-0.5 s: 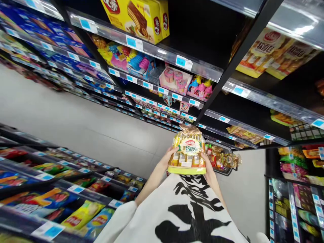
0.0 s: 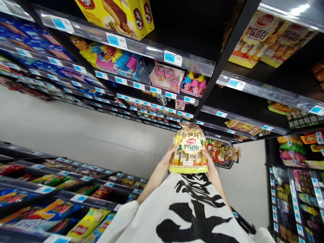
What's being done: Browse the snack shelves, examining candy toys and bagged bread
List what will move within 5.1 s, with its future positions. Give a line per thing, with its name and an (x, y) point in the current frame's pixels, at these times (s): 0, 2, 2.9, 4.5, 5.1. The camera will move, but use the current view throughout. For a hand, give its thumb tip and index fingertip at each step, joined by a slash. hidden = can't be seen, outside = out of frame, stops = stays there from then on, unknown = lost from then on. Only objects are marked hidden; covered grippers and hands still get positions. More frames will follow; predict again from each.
yellow bag of soft bread: (189, 152) (187, 155) (189, 154) (188, 156) (194, 148)
right hand: (198, 158)/(201, 148) (193, 149)/(203, 138) (201, 142)/(203, 140) (202, 144)/(201, 142) (200, 147)/(201, 143)

